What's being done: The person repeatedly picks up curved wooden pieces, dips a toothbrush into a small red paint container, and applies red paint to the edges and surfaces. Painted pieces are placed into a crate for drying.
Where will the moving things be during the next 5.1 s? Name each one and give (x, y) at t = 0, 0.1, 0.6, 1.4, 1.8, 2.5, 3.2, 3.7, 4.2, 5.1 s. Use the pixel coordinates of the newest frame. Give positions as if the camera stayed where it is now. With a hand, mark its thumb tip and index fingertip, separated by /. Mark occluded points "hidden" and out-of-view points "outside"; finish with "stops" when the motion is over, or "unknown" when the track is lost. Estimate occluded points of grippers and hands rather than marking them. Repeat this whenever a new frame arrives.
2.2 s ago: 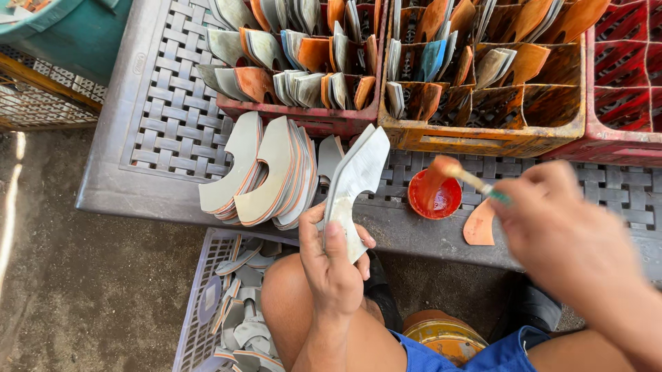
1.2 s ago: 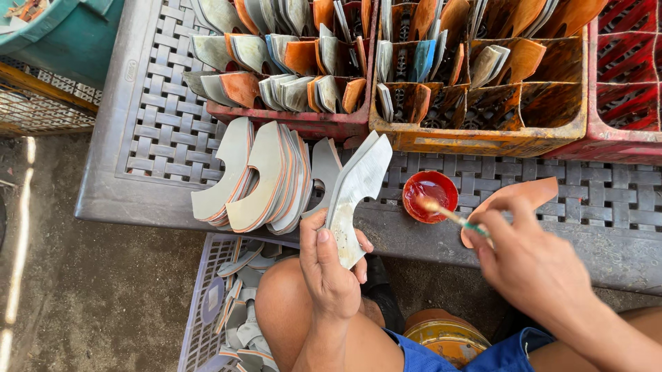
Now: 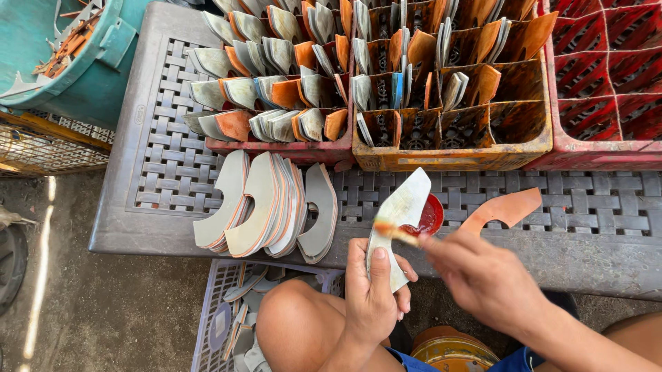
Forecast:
toothbrush: (412, 239) (412, 242) (464, 186) (448, 241) (443, 234) (435, 213) (413, 263) (422, 237) (446, 218) (473, 207)
bunch of curved gray pieces: (391, 219) (391, 218) (394, 218) (382, 216) (381, 211) (395, 218) (401, 229) (392, 220) (339, 213) (381, 223)
left hand: (377, 251)/(387, 252) (376, 251)/(386, 251) (381, 257)/(388, 257) (368, 250)/(378, 252) (364, 250)/(375, 250) (382, 282)/(386, 254) (347, 281)/(391, 259) (355, 256)/(381, 253) (311, 262)/(350, 242) (392, 269)/(375, 250)
right hand: (439, 265)/(423, 237) (445, 266)/(424, 237) (478, 215)/(475, 192) (489, 260)/(469, 241) (473, 257)/(458, 232) (467, 240)/(451, 213) (450, 275)/(426, 251) (444, 257)/(442, 229) (471, 237)/(485, 225) (523, 215)/(514, 231)

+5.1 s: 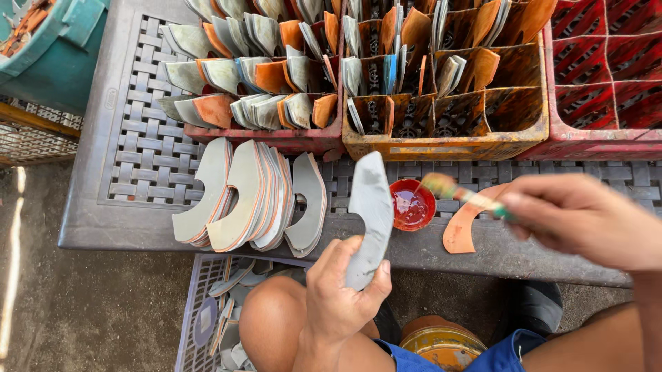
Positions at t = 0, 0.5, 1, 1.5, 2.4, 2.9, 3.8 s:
toothbrush: (468, 196) (468, 196) (459, 228) (482, 179) (456, 242) (440, 264) (428, 250)
bunch of curved gray pieces: (374, 215) (424, 230) (420, 228) (429, 229) (422, 227) (408, 222) (409, 221)
left hand: (386, 263)/(368, 243) (415, 277)/(399, 250) (415, 276)/(400, 250) (416, 277)/(404, 250) (418, 275)/(402, 248) (421, 273)/(391, 236) (417, 273)/(361, 215)
right hand: (518, 205)/(508, 220) (501, 214)/(501, 198) (488, 243)/(494, 222) (504, 199)/(517, 182) (485, 250)/(494, 230) (475, 275)/(470, 255) (465, 265)/(468, 247)

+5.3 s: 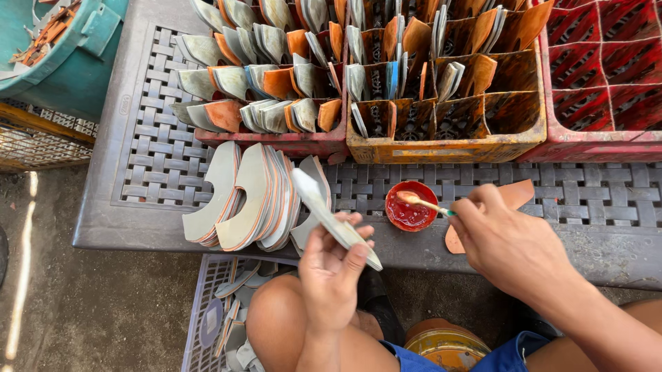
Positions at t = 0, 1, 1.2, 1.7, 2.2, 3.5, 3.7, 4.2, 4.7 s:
toothbrush: (428, 205) (472, 176) (438, 238) (445, 208) (450, 205) (477, 190) (468, 233) (478, 210) (474, 214)
bunch of curved gray pieces: (333, 219) (367, 234) (402, 253) (405, 257) (398, 253) (425, 227) (430, 229) (431, 235) (437, 241)
left hand: (364, 244)/(346, 216) (376, 265)/(386, 235) (396, 286)/(418, 255) (400, 299)/(423, 267) (406, 305)/(418, 262) (400, 268)/(401, 232) (400, 269)/(405, 233) (396, 272)/(406, 239) (401, 274)/(414, 242)
right hand: (454, 227)/(462, 209) (506, 199)/(488, 187) (471, 258)/(453, 235) (473, 228)/(459, 204) (466, 228)/(461, 198) (512, 213)/(510, 199) (501, 242)/(492, 221) (511, 224)/(508, 211) (512, 228)/(506, 209)

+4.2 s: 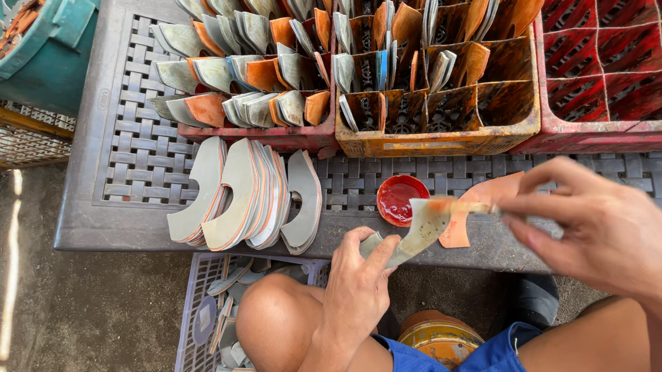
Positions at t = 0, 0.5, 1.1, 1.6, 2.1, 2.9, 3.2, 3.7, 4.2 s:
toothbrush: (468, 207) (463, 210) (445, 220) (427, 244) (492, 157) outside (450, 359) (417, 152) (390, 139)
bunch of curved gray pieces: (420, 232) (427, 239) (413, 233) (409, 229) (411, 228) (400, 256) (421, 241) (404, 109) (391, 109)
left hand: (386, 271)/(395, 237) (390, 274)/(403, 241) (384, 270)/(388, 235) (382, 270)/(384, 233) (391, 269)/(386, 236) (378, 287)/(411, 249) (384, 289)/(426, 249) (411, 296)/(442, 275) (421, 302)/(447, 278)
right hand: (501, 221)/(498, 207) (502, 224)/(496, 205) (480, 240)/(472, 220) (460, 256)/(448, 236) (511, 185)/(513, 156) (447, 329)/(414, 312) (470, 301)/(440, 281) (439, 134)/(422, 97) (423, 124)/(393, 88)

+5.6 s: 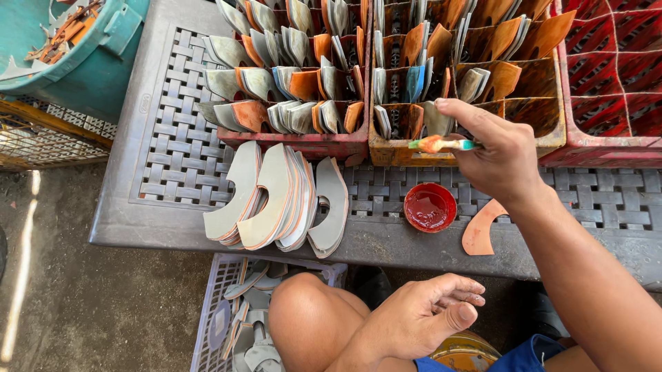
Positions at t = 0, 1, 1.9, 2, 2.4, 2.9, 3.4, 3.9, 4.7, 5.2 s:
toothbrush: (445, 145) (435, 130) (437, 125) (442, 124) (423, 72) (445, 54) (400, 101) (421, 110) (590, 181) (429, 126)
curved orange piece: (484, 218) (484, 218) (484, 218) (484, 218) (484, 218) (484, 218) (484, 218) (484, 218) (522, 204) (513, 227)
left hand: (473, 311)/(481, 292) (479, 320)/(480, 296) (486, 326)/(482, 300) (487, 328)/(480, 300) (487, 330)/(477, 299) (489, 333)/(479, 299) (491, 338)/(481, 305) (486, 339)/(474, 303) (502, 235)/(495, 204) (514, 249)/(508, 229)
right hand: (447, 134)/(443, 103) (431, 130)/(437, 96) (459, 129)/(441, 105) (462, 119)/(443, 97) (444, 83)/(444, 71) (471, 80)/(485, 57) (420, 114)/(429, 101) (427, 120)/(422, 89) (561, 187)/(573, 164) (425, 137)/(436, 96)

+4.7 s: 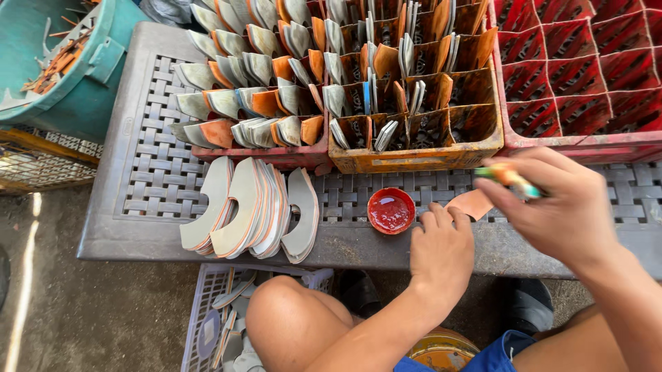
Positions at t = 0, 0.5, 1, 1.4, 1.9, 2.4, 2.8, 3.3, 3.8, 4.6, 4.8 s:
toothbrush: (509, 179) (371, 140) (377, 147) (381, 124) (372, 128) (362, 117) (344, 126) (338, 123) (339, 117) (376, 91) (377, 88)
curved orange piece: (469, 205) (453, 228) (416, 255) (415, 267) (410, 267) (408, 268) (406, 268) (402, 269) (399, 268) (407, 269) (409, 268)
left hand: (456, 234)/(447, 206) (468, 247)/(462, 228) (438, 297)/(439, 258) (440, 306)/(445, 264) (439, 307)/(444, 266) (438, 309)/(445, 267) (440, 310)/(445, 266) (440, 309)/(445, 268) (441, 307)/(445, 268) (440, 307)/(444, 267) (441, 312)/(446, 269)
right hand: (486, 186)/(494, 165) (369, 150)/(373, 113) (371, 162)/(386, 109) (382, 140)/(379, 118) (364, 139)/(371, 115) (358, 126)/(367, 118) (337, 135)/(333, 107) (357, 138)/(362, 109) (349, 145)/(367, 113) (393, 107)/(395, 92) (387, 105)/(389, 87)

